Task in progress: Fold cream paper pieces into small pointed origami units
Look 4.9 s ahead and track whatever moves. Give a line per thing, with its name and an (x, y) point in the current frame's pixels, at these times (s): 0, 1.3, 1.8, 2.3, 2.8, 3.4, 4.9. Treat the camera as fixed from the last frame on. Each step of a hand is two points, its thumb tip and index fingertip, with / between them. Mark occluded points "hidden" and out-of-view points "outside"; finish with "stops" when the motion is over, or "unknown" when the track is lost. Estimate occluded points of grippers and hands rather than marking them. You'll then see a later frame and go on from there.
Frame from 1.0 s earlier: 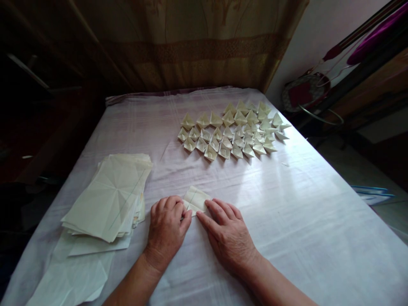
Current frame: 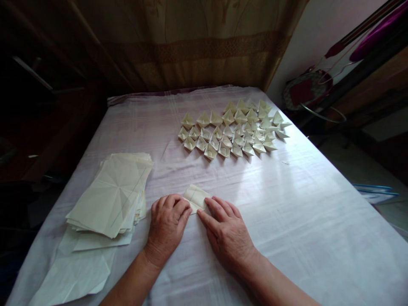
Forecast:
small folded cream paper: (194, 201) (195, 202) (198, 197) (191, 219) (190, 215) (188, 213) (188, 212)
left hand: (188, 208)/(188, 209) (197, 224)/(200, 212) (195, 208)/(194, 213) (181, 232)/(188, 226) (181, 237)/(190, 229) (177, 239)/(189, 228) (178, 241)/(189, 229)
right hand: (208, 222)/(197, 211) (205, 222)/(196, 209) (214, 210)/(205, 201) (203, 233)/(198, 232) (198, 224)/(199, 226) (198, 213)/(201, 220) (197, 210)/(200, 217)

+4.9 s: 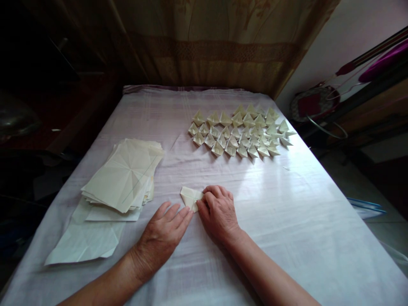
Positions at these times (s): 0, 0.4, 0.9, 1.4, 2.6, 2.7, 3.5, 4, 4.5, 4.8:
left hand: (182, 223)/(193, 215) (183, 221)/(192, 214) (184, 214)/(192, 215) (184, 218)/(192, 215) (181, 217)/(192, 214) (182, 217)/(192, 213) (184, 218)/(193, 212) stops
right hand: (200, 200)/(203, 206) (199, 198)/(203, 205) (199, 199)/(202, 204) (199, 199)/(203, 204) (195, 211)/(193, 214) (194, 211)/(192, 215) (200, 205)/(196, 201) (202, 200)/(200, 202) stops

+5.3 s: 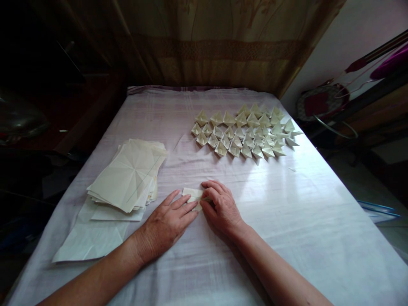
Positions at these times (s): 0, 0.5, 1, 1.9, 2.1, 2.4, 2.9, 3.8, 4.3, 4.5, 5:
left hand: (190, 221)/(199, 214) (188, 225)/(199, 215) (185, 223)/(194, 218) (186, 219)/(202, 211) (192, 218)/(201, 211) (197, 210)/(201, 208) (203, 209)/(201, 204) (183, 206)/(187, 210) (180, 204)/(184, 208) (181, 204)/(184, 209) (173, 213)/(188, 202)
right hand: (205, 200)/(202, 200) (210, 199)/(211, 201) (210, 198)/(210, 200) (211, 198)/(210, 198) (215, 195)/(209, 195) (216, 197)/(207, 194) (216, 191)/(207, 186) (214, 197)/(207, 195) (211, 200)/(203, 192) (206, 201)/(201, 199) (204, 201)/(201, 202)

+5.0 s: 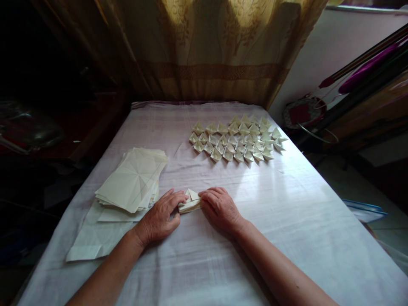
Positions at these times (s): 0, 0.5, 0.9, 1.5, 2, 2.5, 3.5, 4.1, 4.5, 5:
left hand: (173, 214)/(187, 202) (181, 211)/(188, 201) (181, 208)/(190, 201) (188, 203)/(191, 203) (184, 198)/(183, 201) (183, 198)/(181, 199) (180, 198)/(182, 197) (180, 198)/(182, 198) (174, 202)/(186, 191) (183, 202)/(190, 190)

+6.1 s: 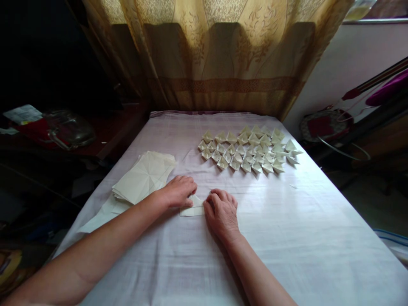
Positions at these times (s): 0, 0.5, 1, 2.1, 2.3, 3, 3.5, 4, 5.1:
small folded cream paper: (194, 207) (200, 185) (206, 191) (204, 202) stops
left hand: (191, 203)/(194, 197) (198, 186)/(198, 187) (193, 194)/(192, 180) (194, 205)/(193, 207) (194, 204)/(192, 206) (194, 204)/(191, 207) (194, 204)/(191, 207) (194, 204)/(194, 203) (188, 205)/(189, 205)
right hand: (208, 201)/(207, 203) (209, 200)/(217, 184) (216, 194)/(210, 195) (215, 201)/(217, 207) (214, 200)/(217, 207) (214, 200)/(218, 207) (215, 200)/(218, 207) (215, 201)/(215, 203) (218, 202)/(218, 204)

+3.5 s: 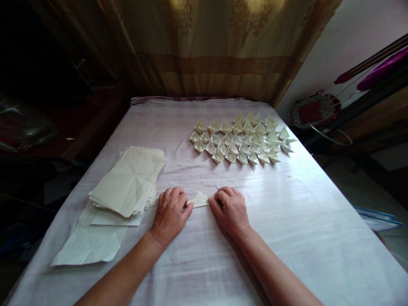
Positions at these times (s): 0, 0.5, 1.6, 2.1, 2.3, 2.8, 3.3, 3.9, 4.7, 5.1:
left hand: (189, 203)/(186, 207) (189, 203)/(190, 203) (183, 205)/(184, 204) (200, 202)/(196, 195) (199, 201)/(197, 196) (185, 198)/(192, 198) (198, 207)/(204, 204) (192, 216)/(201, 209) stops
right hand: (211, 197)/(215, 204) (212, 198)/(212, 200) (215, 199)/(215, 200) (214, 199)/(214, 200) (213, 201)/(213, 193) (212, 199)/(208, 196) (205, 203)/(204, 204) (207, 201)/(206, 205) (210, 200)/(208, 205) (207, 211)/(201, 209)

